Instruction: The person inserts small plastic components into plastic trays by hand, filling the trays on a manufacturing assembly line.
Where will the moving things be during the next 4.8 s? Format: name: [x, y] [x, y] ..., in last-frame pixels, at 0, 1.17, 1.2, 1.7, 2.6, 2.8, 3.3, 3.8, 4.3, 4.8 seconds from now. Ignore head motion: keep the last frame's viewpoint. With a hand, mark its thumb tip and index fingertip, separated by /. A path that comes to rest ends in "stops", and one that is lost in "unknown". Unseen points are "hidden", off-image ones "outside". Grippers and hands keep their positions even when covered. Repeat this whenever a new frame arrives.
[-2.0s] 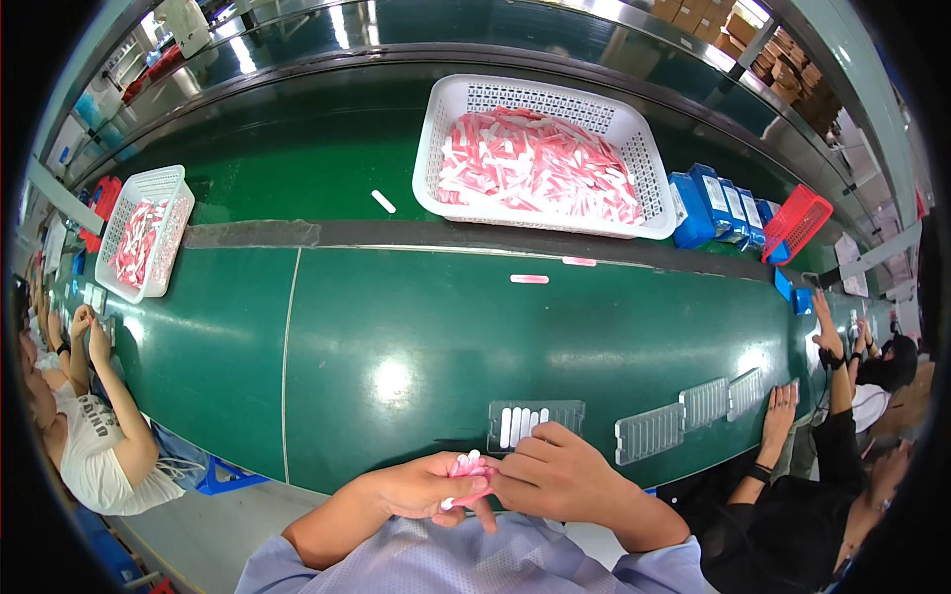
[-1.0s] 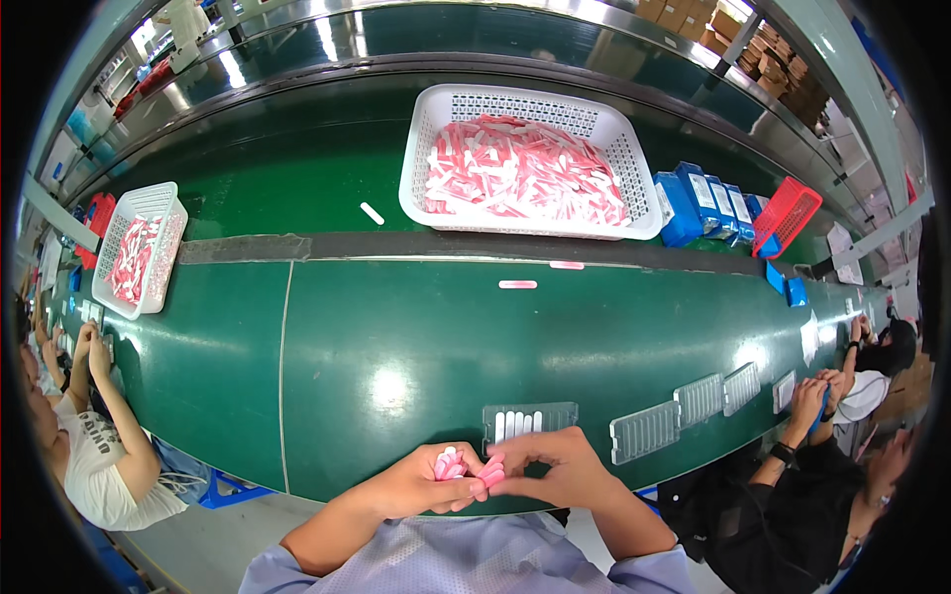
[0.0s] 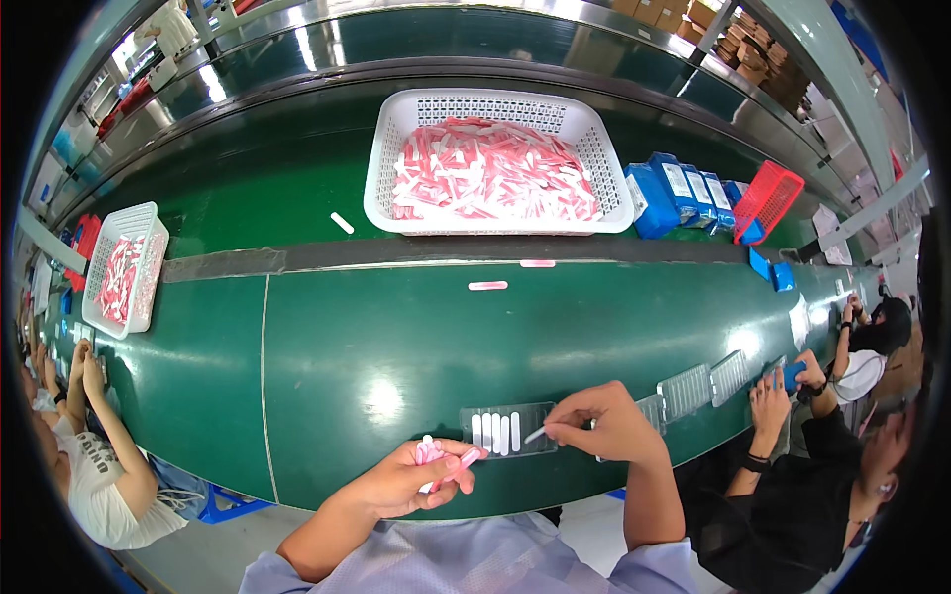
bunch of pink and white plastic pieces: [435, 462] [447, 466] [447, 466] [448, 469] [450, 472] [453, 471] [408, 461] [400, 461] [395, 457] [385, 453]
clear plastic slotted tray: [508, 431] [508, 431] [508, 431] [508, 431] [508, 431] [508, 431] [508, 432] [509, 432] [539, 383] [640, 325]
left hand: [458, 461]/[482, 457] [467, 462]/[491, 455] [466, 461]/[491, 455] [465, 466]/[495, 460] [468, 471]/[497, 468] [476, 470]/[501, 464] [437, 462]/[458, 444] [428, 458]/[451, 443] [428, 459]/[451, 445] [415, 454]/[437, 445]
right hand: [560, 421]/[557, 422] [534, 426]/[521, 384] [533, 426]/[522, 385] [556, 437]/[564, 432] [564, 432]/[562, 425] [551, 420]/[544, 397] [524, 474]/[513, 443] [507, 488]/[488, 450] [541, 411]/[531, 360] [674, 403]/[712, 345]

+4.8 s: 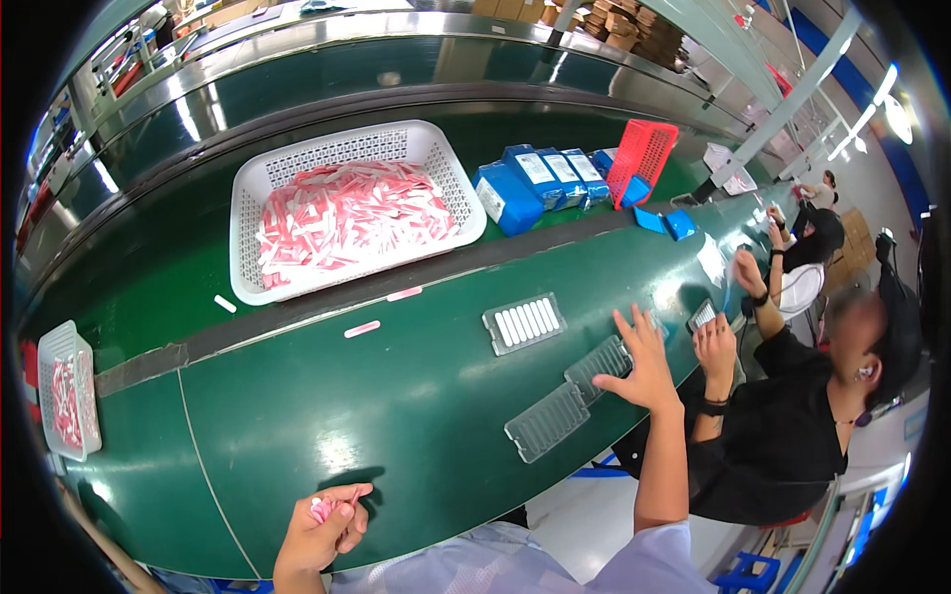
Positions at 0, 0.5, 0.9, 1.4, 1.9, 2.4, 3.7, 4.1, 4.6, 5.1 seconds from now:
bunch of pink and white plastic pieces: [322, 509] [336, 500] [313, 506] [315, 534] [317, 528] [305, 533] [304, 526] [305, 529] [308, 523] [299, 520]
clear plastic slotted tray: [547, 422] [456, 468] [367, 477] [356, 483] stops
clear plastic slotted tray: [599, 368] [525, 419] [446, 446] stops
clear plastic slotted tray: [643, 339] [599, 391] [522, 436] [512, 439] stops
pink and white plastic piece: hidden hidden hidden hidden hidden hidden [348, 490] [340, 490] [315, 489] [351, 487]
left hand: [349, 503]/[367, 490] [357, 495]/[378, 480] [316, 492]/[345, 477] [328, 527]/[355, 518] [320, 515]/[348, 509] [308, 517]/[337, 514] [319, 531]/[332, 499] [318, 531]/[333, 502] [335, 526]/[342, 507] [321, 516]/[325, 505]
right hand: [591, 384]/[613, 317] [498, 449]/[539, 386] [416, 468]/[459, 405] [346, 488]/[341, 478] [326, 471]/[334, 474] [350, 479]/[336, 475] [357, 477]/[351, 472] [351, 483]/[351, 476] [334, 482]/[345, 485] [360, 486]/[347, 471]

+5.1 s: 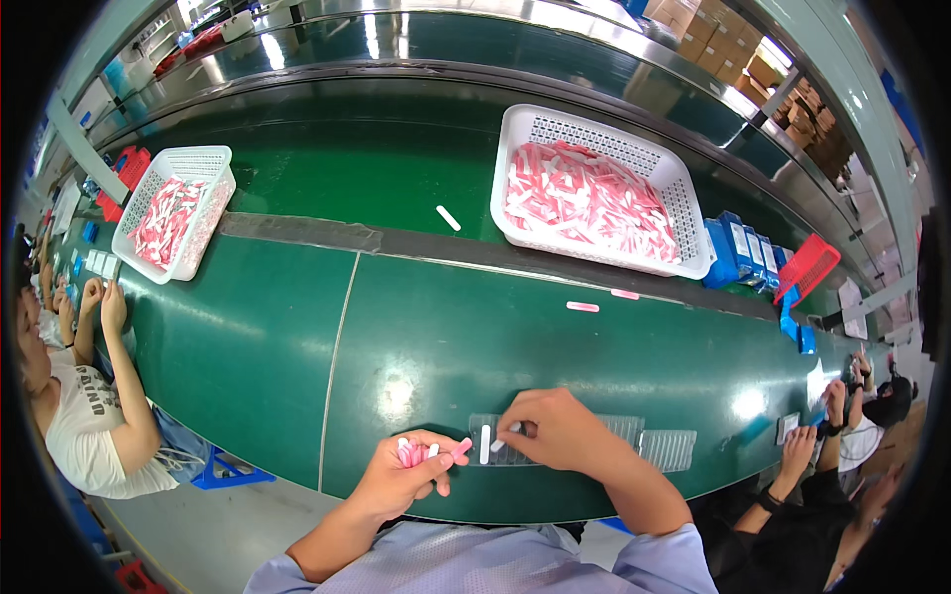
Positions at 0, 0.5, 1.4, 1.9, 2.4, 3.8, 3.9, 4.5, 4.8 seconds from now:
bunch of pink and white plastic pieces: [419, 453] [421, 460] [431, 461] [439, 470] [430, 466] [461, 484] [458, 473] [454, 459] [448, 468]
pink and white plastic piece: [484, 444] [484, 444] [484, 444] [484, 444] [484, 444] [466, 432] [469, 430] [471, 425] [466, 435]
pink and white plastic piece: [501, 443] [494, 443] [494, 442] [494, 442] [494, 442] [477, 432] stops
pink and white plastic piece: hidden hidden [504, 445] [503, 445] [503, 445] [486, 438] stops
pink and white plastic piece: hidden hidden hidden hidden [516, 447] [518, 424] [512, 439] [495, 441] [494, 445]
left hand: [448, 457]/[458, 449] [453, 461]/[463, 453] [449, 477]/[473, 449] [462, 484]/[488, 452] [451, 479]/[476, 450] [468, 491]/[485, 443] [460, 481]/[478, 436] [451, 467]/[476, 422] [443, 476]/[471, 432]
right hand: [506, 445]/[501, 425] [500, 448]/[488, 400] [511, 436]/[502, 408] [503, 459]/[499, 449] [543, 448]/[529, 433] [540, 426]/[538, 426] [528, 437]/[529, 435] [496, 452]/[508, 397] [507, 468]/[495, 429]

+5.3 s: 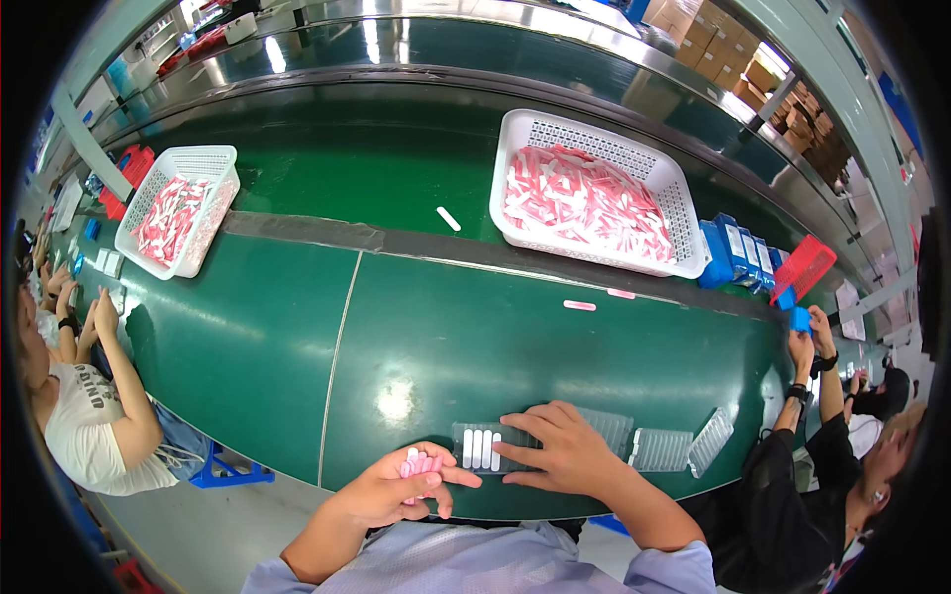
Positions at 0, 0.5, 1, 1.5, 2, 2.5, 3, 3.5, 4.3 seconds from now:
bunch of pink and white plastic pieces: [419, 468] [446, 486] [454, 490] [446, 481] [451, 484] [455, 486] stops
pink and white plastic piece: hidden hidden [500, 474] [509, 443] stops
left hand: [438, 473]/[456, 457] [467, 488]/[490, 479] [476, 501]/[500, 491] [462, 486]/[486, 475] [469, 491]/[493, 478] [473, 493]/[496, 483] [475, 491]/[498, 478] stops
right hand: [514, 478]/[497, 445] [490, 484]/[485, 455] [514, 473]/[516, 463] [521, 480]/[520, 458] [513, 486]/[516, 462] [533, 448]/[533, 442] [508, 473]/[507, 446] [531, 477]/[528, 455] [532, 491]/[531, 456]

